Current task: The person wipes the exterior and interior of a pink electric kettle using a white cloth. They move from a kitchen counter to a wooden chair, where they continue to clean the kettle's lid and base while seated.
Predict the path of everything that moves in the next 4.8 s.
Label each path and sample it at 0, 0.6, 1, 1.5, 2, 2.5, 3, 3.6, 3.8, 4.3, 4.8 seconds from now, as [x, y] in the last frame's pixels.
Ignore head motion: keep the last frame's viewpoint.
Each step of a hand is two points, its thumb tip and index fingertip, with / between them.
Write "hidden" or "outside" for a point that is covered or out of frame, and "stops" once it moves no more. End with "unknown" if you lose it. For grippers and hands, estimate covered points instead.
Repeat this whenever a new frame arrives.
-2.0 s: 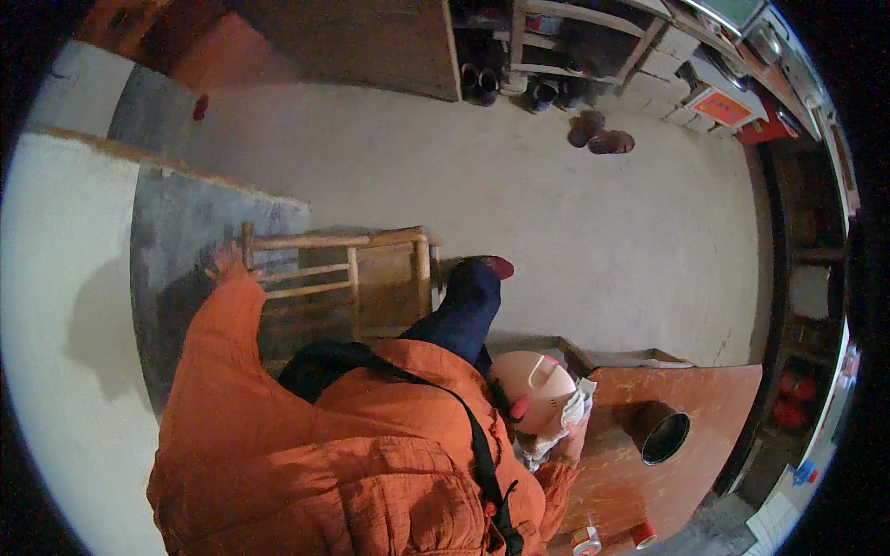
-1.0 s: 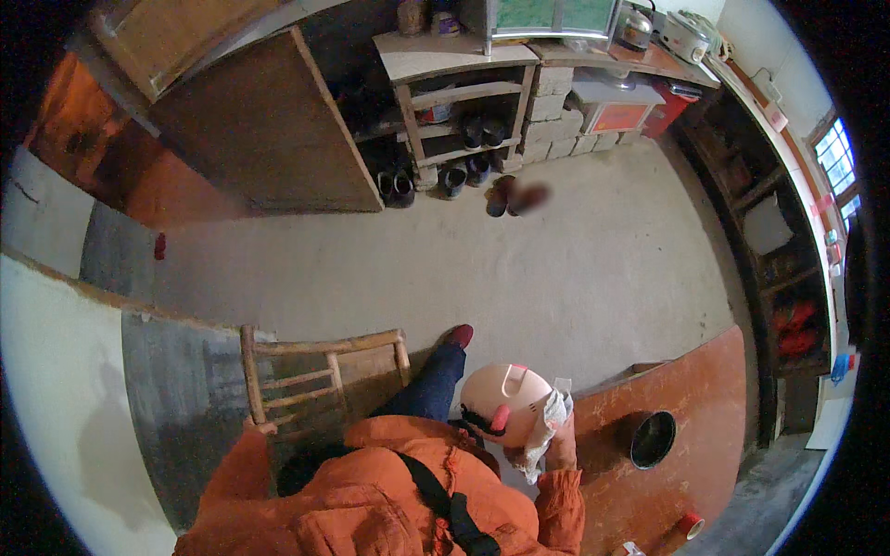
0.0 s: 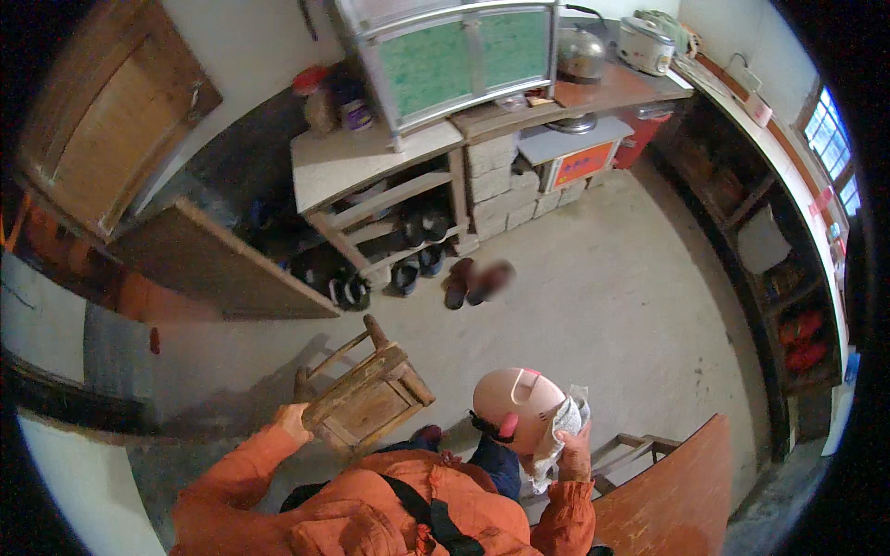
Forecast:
small wooden chair: [364, 392] [455, 328] [507, 298] [525, 297] [535, 273] [530, 267] [525, 270] [492, 249] stops
round pink cooker lid with metal underside: [519, 409] [536, 401] [553, 402] [558, 401] [561, 393] [546, 384] [543, 382] [555, 398] [558, 393] [569, 379] [567, 384]
white cloth: [562, 434] [562, 437] [562, 437] [569, 436] [573, 430] [565, 423] [562, 424] [550, 438] [544, 430] [543, 406] [539, 411]
left hand: [318, 434]/[314, 411] [394, 341]/[403, 319] [482, 292]/[490, 276] [514, 277]/[522, 260] [484, 235]/[485, 218] [473, 250]/[474, 232] [444, 246]/[444, 229] [522, 337]/[537, 341] [517, 341]/[531, 350] [536, 315]/[555, 319] [569, 322]/[592, 333]
right hand: [559, 430]/[565, 399] [555, 432]/[579, 405] [557, 430]/[588, 417] [559, 431]/[594, 415] [563, 424]/[595, 406] [555, 416]/[590, 399] [555, 414]/[585, 393] [555, 434]/[575, 426] [552, 429]/[568, 427] [552, 407]/[563, 412] [548, 404]/[560, 410]

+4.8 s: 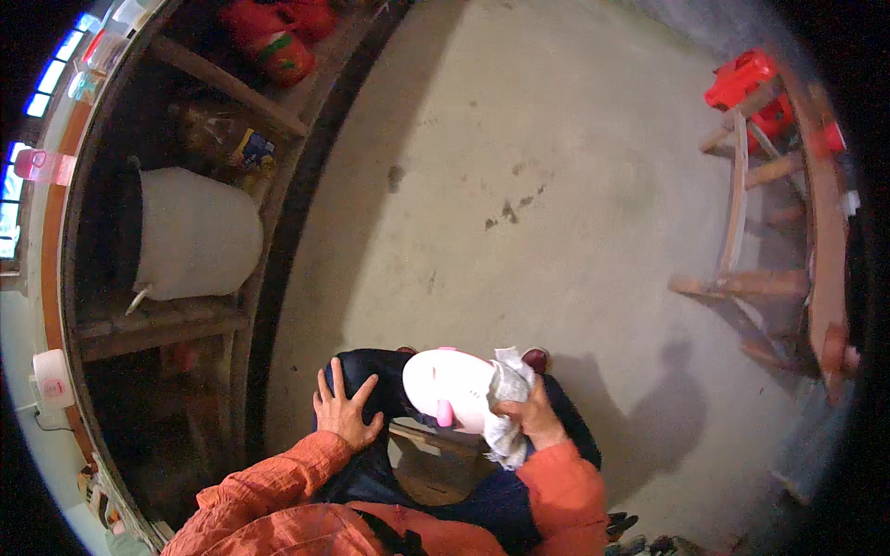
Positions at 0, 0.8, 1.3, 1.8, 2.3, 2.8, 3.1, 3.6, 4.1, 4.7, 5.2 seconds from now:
round pink cooker lid with metal underside: [451, 389] [448, 356] [441, 357] [438, 363] [450, 371] [443, 363] [448, 378] [443, 383] stops
white cloth: [509, 403] [488, 392] [465, 362] [461, 367] [466, 420] [461, 384] [483, 386] [479, 383] [481, 394] [474, 380] [481, 374]
left hand: [378, 414]/[374, 375] [394, 336]/[430, 330] [424, 340]/[439, 335] [428, 340]/[446, 342] [446, 342]/[466, 350] [446, 336]/[467, 339] [451, 348]/[476, 350] [452, 355]/[477, 359] [443, 332]/[456, 340] [469, 336]/[481, 345] [468, 338]/[480, 348]
right hand: [493, 402]/[491, 369] [507, 369]/[498, 345] [463, 362]/[484, 344] [461, 371]/[479, 364] [468, 423]/[489, 421] [456, 384]/[470, 376] [494, 374]/[508, 367] [481, 380]/[496, 370] [482, 395]/[498, 389] [468, 394]/[482, 385] [484, 381]/[499, 372]

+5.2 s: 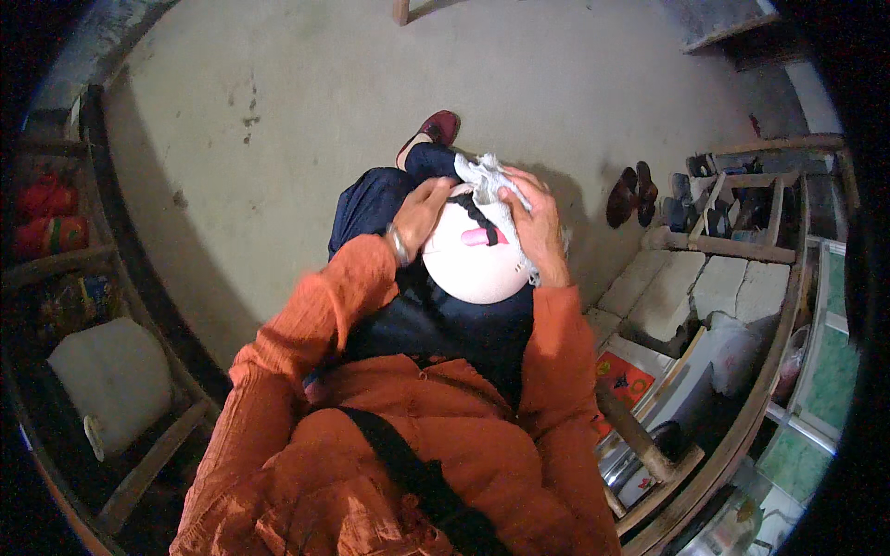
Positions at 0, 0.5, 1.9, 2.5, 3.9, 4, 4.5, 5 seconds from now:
round pink cooker lid with metal underside: [476, 246] [468, 239] [423, 223] [384, 244] [415, 268] [416, 268] [377, 256] [405, 270]
white cloth: [494, 195] [510, 229] [400, 260] [464, 291] [417, 259] [410, 251] [442, 240] [444, 285]
left hand: [445, 187]/[458, 195] [436, 198]/[450, 199] [358, 206]/[410, 192] [393, 220]/[425, 206] [353, 247]/[390, 216] [348, 247]/[387, 216] [306, 246]/[347, 209] [342, 257]/[385, 218]
right hand: [505, 193]/[505, 176] [509, 242]/[514, 221] [393, 293]/[387, 257] [504, 294]/[468, 277] [415, 259]/[411, 221] [407, 268]/[400, 233] [468, 262]/[451, 227] [412, 315]/[430, 297]

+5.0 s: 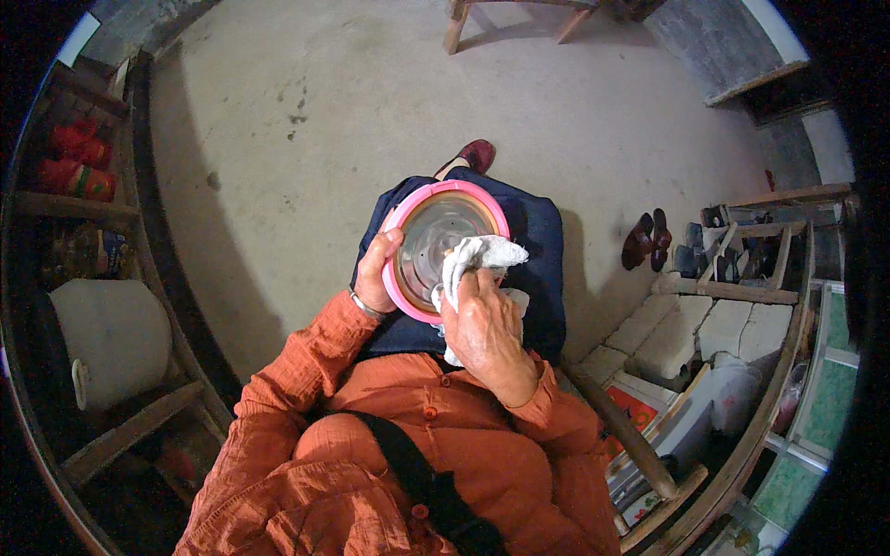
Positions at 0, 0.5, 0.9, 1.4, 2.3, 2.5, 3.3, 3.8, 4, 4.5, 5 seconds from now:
round pink cooker lid with metal underside: [445, 252] [442, 238] [436, 252] [437, 235] [446, 260] [442, 237] [444, 211] [443, 214] [450, 212] [446, 200] [449, 208]
white cloth: [476, 275] [433, 268] [492, 196] [495, 296] [483, 204] [491, 255] [500, 233] [504, 213] [505, 236] [497, 227] [497, 210]
left hand: [394, 228]/[433, 206] [384, 216]/[423, 199] [387, 219]/[429, 201] [384, 213]/[412, 192] [406, 227]/[441, 196] [398, 223]/[417, 183] [429, 271]/[430, 227] [418, 263]/[406, 202] [417, 264]/[412, 203] [433, 253]/[418, 199] [428, 258]/[410, 191]
right hand: [442, 299]/[461, 286] [445, 305]/[428, 286] [525, 238]/[506, 202] [492, 279]/[489, 262] [498, 222]/[504, 175] [493, 248]/[514, 211] [501, 228]/[527, 196] [500, 218]/[528, 181] [501, 235]/[532, 204] [506, 221]/[528, 196] [498, 210]/[514, 188]

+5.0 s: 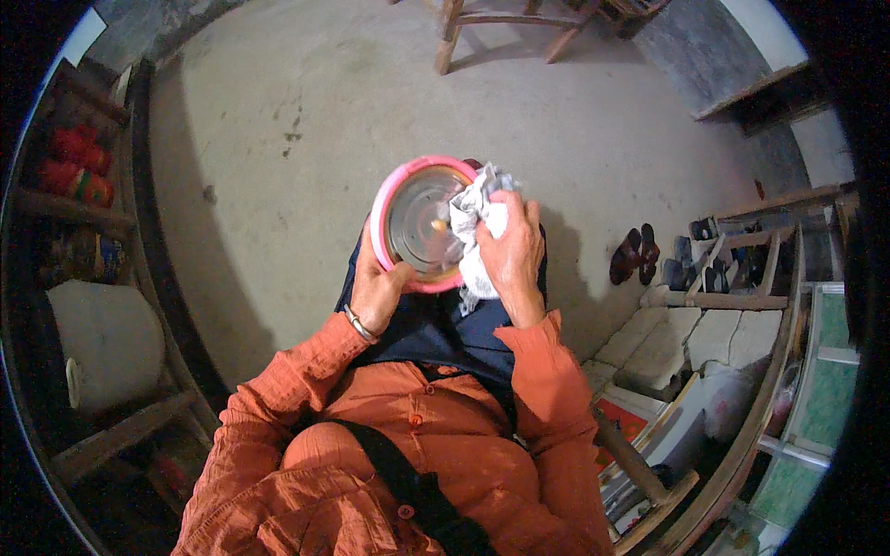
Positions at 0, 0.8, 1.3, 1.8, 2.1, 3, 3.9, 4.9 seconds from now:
round pink cooker lid with metal underside: [431, 224] [432, 223] [437, 242] [446, 274] [436, 252] [455, 269] [433, 248] [431, 247]
white cloth: [478, 225] [473, 260] [483, 233] [467, 200] [494, 235] [448, 285] [471, 262] [481, 289]
left hand: [411, 272]/[395, 208] [404, 273]/[390, 202] [412, 257]/[401, 200] [423, 290]/[423, 222] [423, 275]/[407, 214] [436, 288]/[430, 221] [411, 278]/[398, 209] [387, 234]/[390, 209]
right hand: [479, 225]/[494, 204] [474, 246]/[490, 229] [484, 225]/[500, 210] [465, 235]/[462, 218] [482, 256]/[481, 240] [442, 266]/[440, 242] [469, 254]/[478, 233] [483, 288]/[478, 271]

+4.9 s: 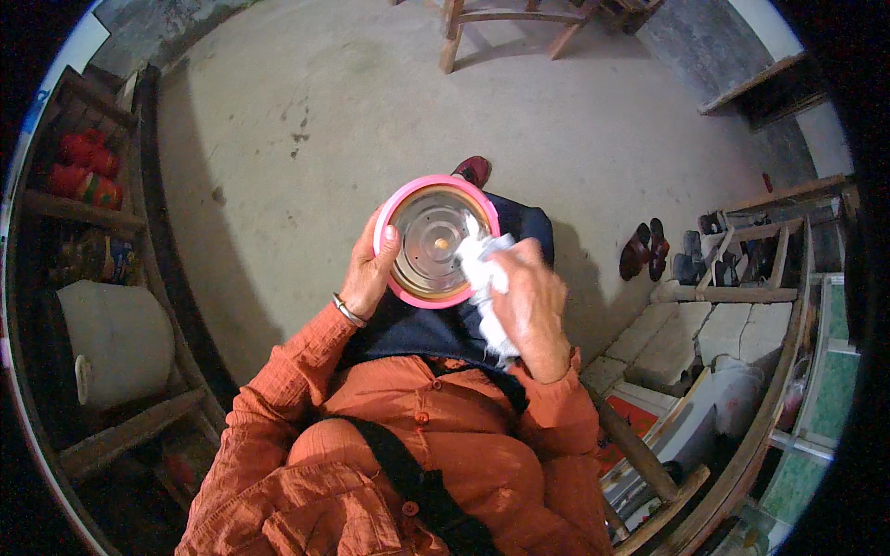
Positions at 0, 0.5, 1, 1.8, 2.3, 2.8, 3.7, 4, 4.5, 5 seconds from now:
round pink cooker lid with metal underside: [437, 240] [450, 245] [437, 230] [422, 223] [393, 199] [395, 199] [410, 203] [424, 208] [451, 228] [445, 230]
white cloth: [487, 281] [444, 283] [433, 283] [466, 285] [493, 288] [517, 284] [487, 256] [458, 247] [487, 256] [481, 255]
left hand: [393, 228]/[396, 204] [403, 227]/[410, 210] [389, 212]/[394, 197] [373, 207]/[377, 192] [336, 189]/[350, 177] [334, 187]/[345, 175] [351, 194]/[363, 181] [369, 198]/[378, 182] [403, 225]/[395, 195] [403, 220]/[395, 186]
right hand: [489, 280]/[484, 264] [437, 305]/[423, 289] [423, 310]/[418, 289] [472, 255]/[482, 217] [547, 242]/[535, 234] [578, 287]/[567, 223] [502, 243]/[510, 227] [479, 241]/[509, 213] [512, 222]/[528, 189] [505, 219]/[513, 189]

